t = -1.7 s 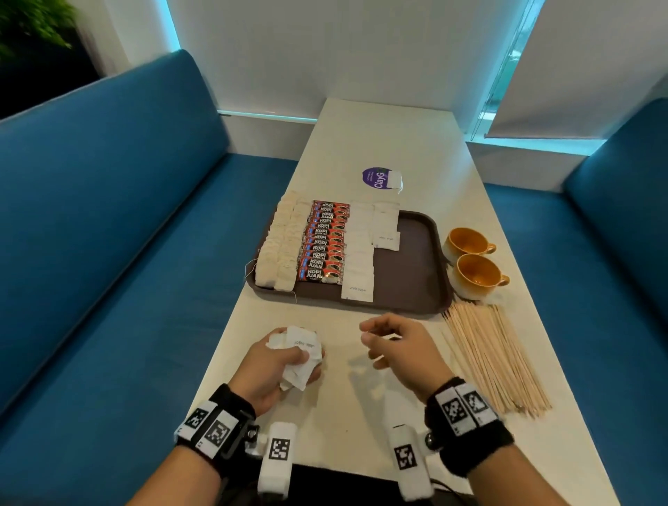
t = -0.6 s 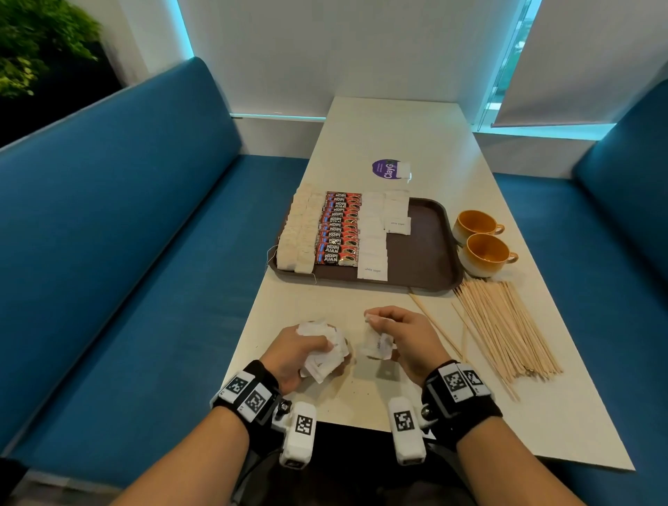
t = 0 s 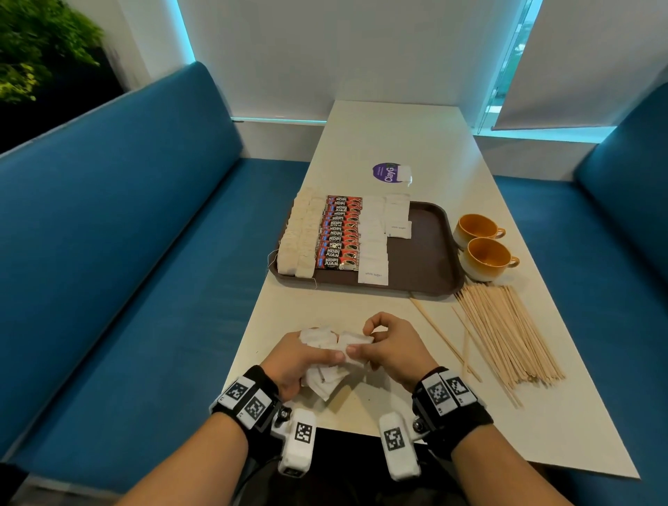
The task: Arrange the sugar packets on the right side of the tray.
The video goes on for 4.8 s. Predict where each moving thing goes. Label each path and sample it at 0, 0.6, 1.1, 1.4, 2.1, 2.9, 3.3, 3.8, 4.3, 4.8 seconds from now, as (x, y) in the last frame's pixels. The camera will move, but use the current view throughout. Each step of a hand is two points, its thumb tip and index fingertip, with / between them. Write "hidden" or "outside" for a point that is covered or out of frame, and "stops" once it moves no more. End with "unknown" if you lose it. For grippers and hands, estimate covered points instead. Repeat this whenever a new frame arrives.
stack of white sugar packets: (325, 363) (326, 361) (324, 360) (312, 341) (315, 332) (318, 330) (328, 347) (330, 357) stops
white sugar packet: (355, 343) (349, 340) (357, 331) (394, 259) (395, 235) stops
white sugar packet: hidden hidden hidden hidden hidden hidden hidden (385, 347) (368, 352) (355, 334)
left hand: (345, 362)/(343, 342) (336, 348)/(337, 334) (329, 323)/(333, 333) (322, 333)/(328, 332) (331, 321)/(337, 321) (324, 333)/(334, 321) (337, 349)/(341, 338) (336, 352)/(346, 341) (353, 346)/(355, 338) (352, 343)/(353, 331)
right hand: (350, 353)/(367, 338) (363, 348)/(358, 338) (370, 342)/(365, 324) (405, 271)/(402, 258) (402, 238)/(404, 232) (405, 238)/(409, 230) (367, 333)/(366, 323) (379, 348)/(390, 338) (372, 356)/(362, 356) (369, 347)/(367, 337)

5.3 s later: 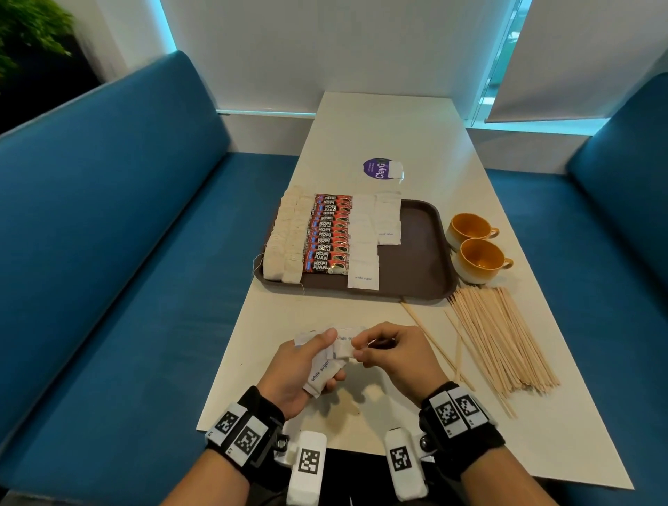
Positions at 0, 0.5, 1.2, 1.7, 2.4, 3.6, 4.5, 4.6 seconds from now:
stack of white sugar packets: (322, 364) (308, 342) (310, 340) (316, 346) (314, 372) (332, 363) (322, 353) (319, 350)
white sugar packet: (345, 347) (393, 245) stops
white sugar packet: hidden hidden hidden hidden (357, 366) (362, 361) (370, 332) (376, 319)
left hand: (333, 330)/(344, 340) (312, 347)/(324, 337) (321, 344)/(327, 332) (328, 340)/(331, 338) (339, 375)/(339, 358) (350, 362)/(352, 346) (342, 352)/(344, 348) (334, 347)/(338, 340)
right hand: (357, 355)/(356, 344) (403, 251)/(403, 241) (392, 245)/(394, 240) (378, 275)/(376, 275) (365, 365)/(369, 362) (362, 362)/(365, 347) (382, 347)/(384, 334) (386, 329)/(388, 313)

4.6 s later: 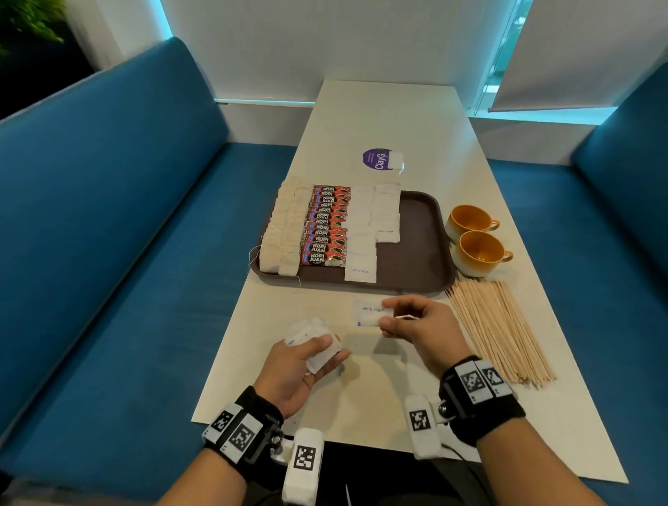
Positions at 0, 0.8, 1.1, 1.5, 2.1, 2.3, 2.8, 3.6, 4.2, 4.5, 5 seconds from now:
white sugar packet: (373, 313) (389, 240) (388, 241) (389, 240) (389, 240) (389, 240) (389, 240) (389, 240) (389, 240) (389, 240) hidden
white sugar packet: hidden hidden hidden hidden (363, 319) (347, 324) (339, 341) (346, 346) (386, 273) (390, 247) (388, 248)
left hand: (330, 341)/(333, 334) (327, 350)/(335, 334) (327, 348)/(334, 334) (332, 345)/(334, 334) (322, 325)/(336, 344) (315, 343)/(337, 346) (331, 359)/(338, 346) (333, 336)/(334, 332) (323, 336)/(334, 335) (322, 350)/(337, 332) (319, 350)/(337, 335)
right hand: (382, 322)/(385, 307) (393, 244)/(394, 233) (391, 240)/(399, 228) (379, 269)/(383, 263) (371, 322)/(378, 326) (352, 326)/(364, 335) (356, 341)/(351, 333) (352, 351)/(352, 328) (400, 280)/(398, 270) (402, 251)/(401, 243) (394, 223)/(406, 220)

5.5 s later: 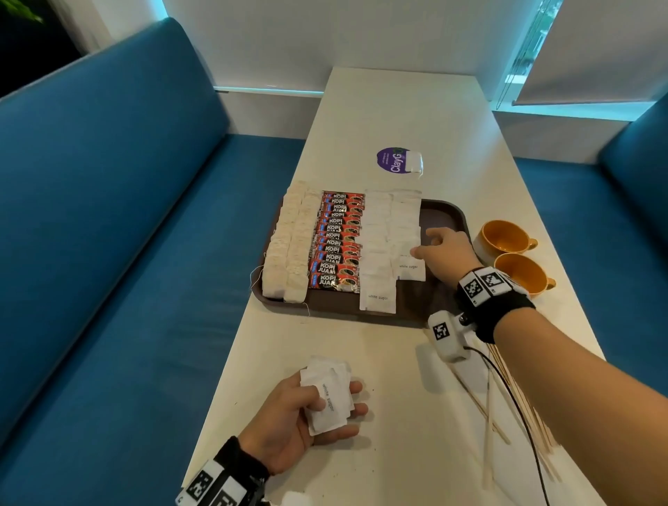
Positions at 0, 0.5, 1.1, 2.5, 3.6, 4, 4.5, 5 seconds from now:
white sugar packet: hidden hidden (382, 392) (426, 274) (416, 299) stops
left hand: (326, 414)/(350, 381) (350, 411)/(351, 391) (360, 408)/(354, 384) (333, 417)/(352, 387) (348, 405)/(353, 392) (340, 376)/(347, 379) (337, 383)/(349, 382) (341, 397)/(347, 380)
right hand: (410, 248)/(427, 231) (360, 404)/(361, 386) (396, 391)/(401, 390) (436, 283)/(436, 273) (375, 370)/(378, 358) (353, 425)/(363, 398) (391, 399)/(378, 390) (380, 412)/(382, 371)

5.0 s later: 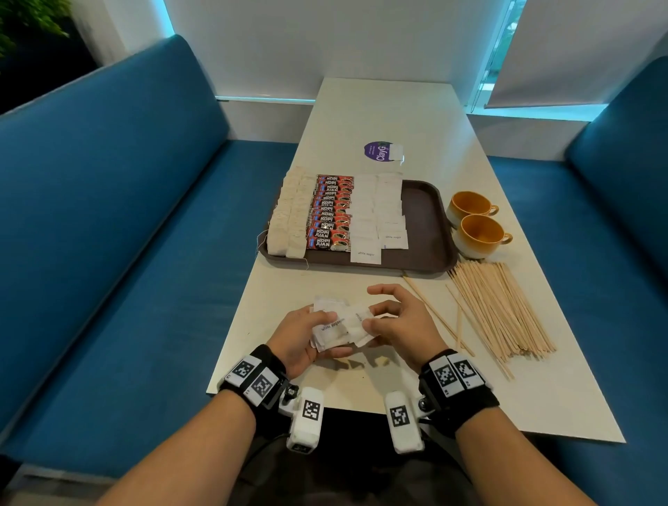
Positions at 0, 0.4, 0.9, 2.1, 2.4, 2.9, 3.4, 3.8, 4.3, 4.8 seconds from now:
white sugar packet: (357, 327) (357, 319) (357, 325) (392, 246) stops
white sugar packet: hidden hidden hidden hidden hidden (357, 322) (362, 317) (353, 331) (354, 322) (400, 261)
left hand: (337, 320)/(341, 312) (348, 329)/(345, 317) (343, 311)/(344, 316) (343, 327)/(346, 310) (345, 328)/(343, 313) (350, 327)/(347, 309) (336, 324)/(344, 314) (348, 330)/(345, 315) (341, 311)/(343, 311) (334, 306)/(343, 313)
right hand: (368, 328)/(368, 296) (370, 321)/(383, 315) (364, 339)/(363, 314) (398, 248)/(398, 241) (402, 234)/(402, 230) (363, 332)/(367, 319) (367, 310)/(369, 306) (365, 327)/(351, 318) (363, 332)/(360, 319) (411, 269)/(413, 256)

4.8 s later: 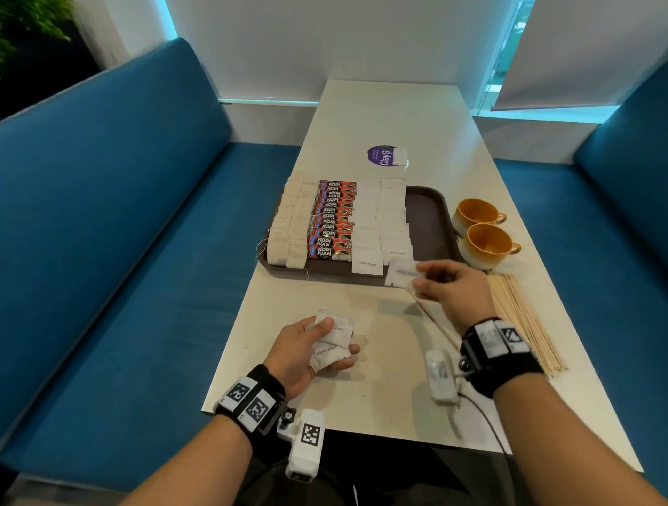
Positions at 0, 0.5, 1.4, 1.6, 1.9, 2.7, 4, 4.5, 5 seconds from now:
white sugar packet: (403, 273) (398, 261) (398, 265) (398, 265) (398, 265) (398, 265) hidden hidden hidden
white sugar packet: hidden hidden (349, 328) (354, 336) (387, 330) (359, 344) (405, 255) (392, 267) (396, 270)
left hand: (334, 321)/(343, 327) (337, 320)/(346, 326) (343, 335)/(344, 325) (350, 343)/(345, 327) (338, 336)/(341, 327) (340, 322)/(344, 328) (333, 352)/(342, 329) (341, 346)/(341, 325) (347, 345)/(343, 326)
right hand: (415, 282)/(417, 268) (405, 261)/(405, 254) (365, 323)/(369, 319) (361, 335)/(361, 334) (396, 320)/(395, 318) (370, 329)/(363, 329) (415, 263)/(416, 250) (401, 269)/(401, 263) (363, 323)/(368, 315)

